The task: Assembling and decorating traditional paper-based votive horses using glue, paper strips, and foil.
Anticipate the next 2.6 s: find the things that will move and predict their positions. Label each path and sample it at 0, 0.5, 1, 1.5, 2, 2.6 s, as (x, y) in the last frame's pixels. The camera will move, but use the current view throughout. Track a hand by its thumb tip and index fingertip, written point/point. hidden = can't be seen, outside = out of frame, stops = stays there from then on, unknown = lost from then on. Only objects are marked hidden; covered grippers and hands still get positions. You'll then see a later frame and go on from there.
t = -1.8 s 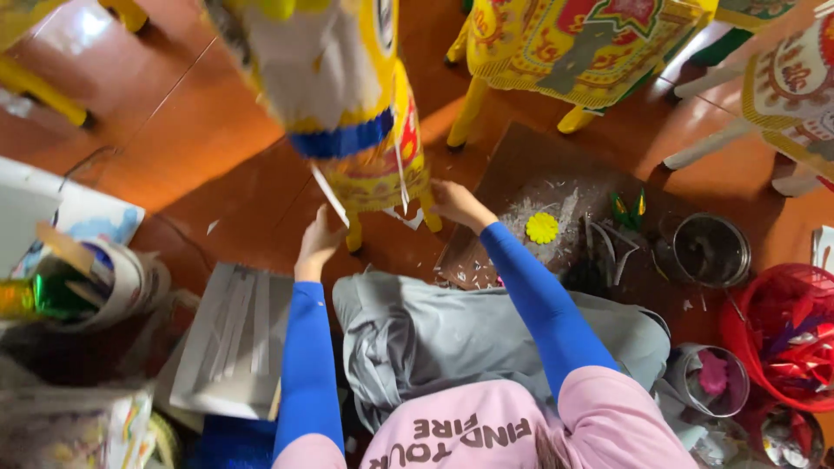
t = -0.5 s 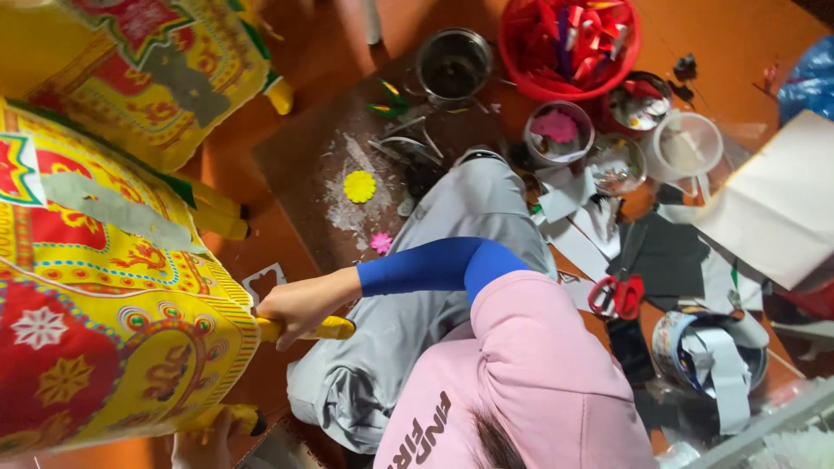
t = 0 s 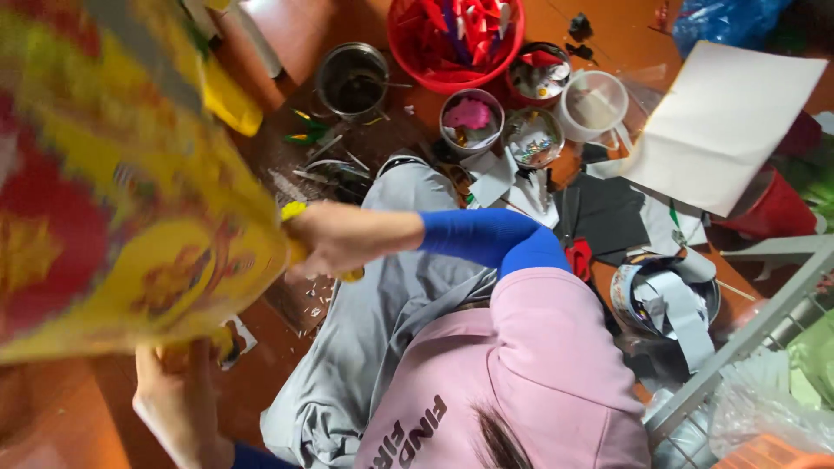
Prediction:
yellow paper horse: (124, 195) outside outside outside outside outside
left hand: (204, 337)/(167, 326) (455, 225)/(450, 197) (464, 212)/(459, 197) (465, 207)/(460, 190) (460, 207)/(457, 191) (432, 248)/(425, 225)
right hand: (291, 278)/(292, 256) outside outside outside outside (582, 37)/(593, 25)

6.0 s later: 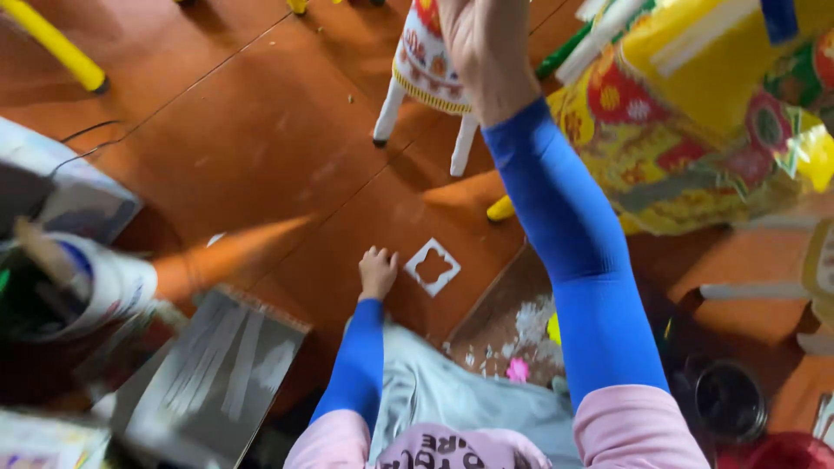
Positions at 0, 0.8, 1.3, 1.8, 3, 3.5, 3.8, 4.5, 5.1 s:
white paper horse: hidden (466, 384) (469, 367) (458, 358) (458, 385) (462, 386) (463, 403) (462, 406) (456, 377)
left hand: (396, 253)/(388, 256) (439, 311)/(446, 297) (459, 313)/(466, 303) (459, 304)/(465, 307) (398, 418)/(402, 407) (405, 418)/(415, 415) (408, 423)/(421, 428) (410, 428)/(424, 426) (427, 385)/(419, 323)

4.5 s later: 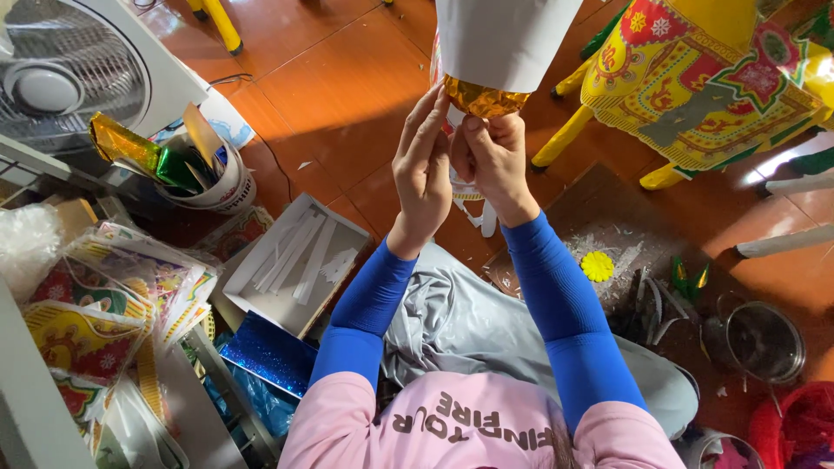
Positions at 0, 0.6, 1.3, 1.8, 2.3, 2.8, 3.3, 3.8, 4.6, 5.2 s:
white paper horse: (472, 107) (471, 110) (471, 121) (472, 127) (467, 138) (450, 106) (444, 106) (449, 120) (456, 76) (456, 76)
glue applicator stick: hidden hidden hidden hidden hidden hidden hidden hidden (732, 289) (678, 320)
left hand: (437, 135)/(444, 92) (450, 107)/(448, 64) (462, 86)/(479, 83) (441, 98)/(463, 76) (417, 218)/(404, 195) (386, 195)/(386, 182) (396, 193)/(391, 184) (392, 206)/(383, 202) (423, 222)/(419, 209) (416, 222)/(410, 208)
right hand: (474, 118)/(453, 117) (464, 128)/(464, 98) (483, 157)/(471, 134) (499, 160)/(497, 135) (490, 224)/(488, 210) (399, 208)/(399, 195) (468, 207)/(471, 207) (501, 190)/(522, 172) (708, 293)/(709, 293) (678, 331)/(674, 330)

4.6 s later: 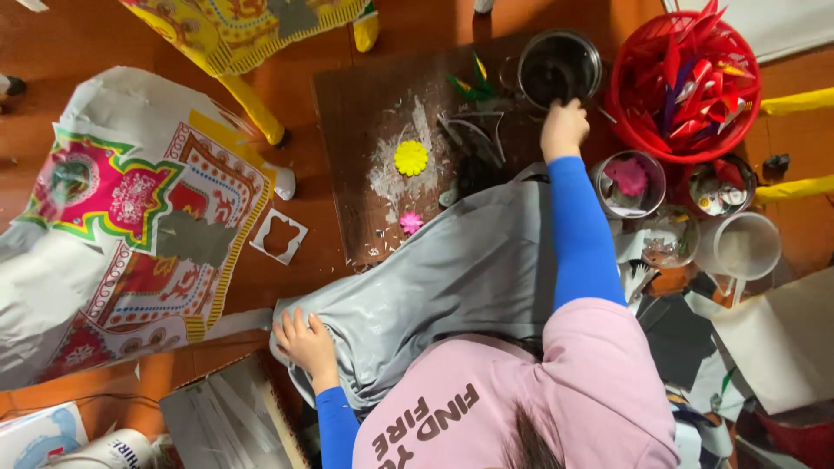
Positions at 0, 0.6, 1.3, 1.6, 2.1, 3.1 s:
white paper horse: (143, 221) (143, 221) (172, 260) (173, 263) (133, 248) (133, 248)
glue applicator stick: (568, 89) (560, 150) outside outside (218, 255) (353, 174)
left hand: (313, 314)/(298, 307) (308, 322)/(291, 317) (279, 329)/(265, 324) (276, 332)/(267, 326) (259, 377)/(254, 376) (195, 379)/(190, 376)
right hand: (557, 111)/(558, 108) (568, 160)/(566, 160) (116, 346)/(71, 347) (84, 371)/(18, 382) (261, 286)/(250, 269) (393, 215)/(388, 203)

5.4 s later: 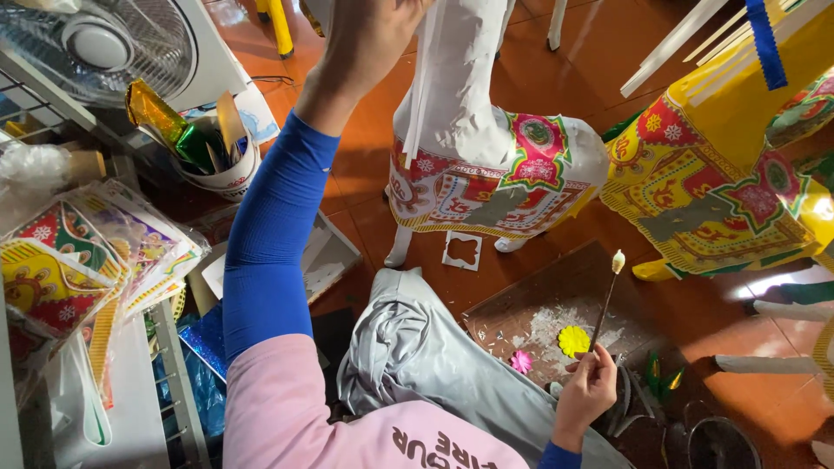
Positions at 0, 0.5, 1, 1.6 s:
glue applicator stick: (605, 307) (607, 308) (643, 373) (658, 428)
right hand: (590, 356)/(595, 345) (594, 356)/(597, 345) (612, 410)/(625, 406) (665, 432)/(659, 430)

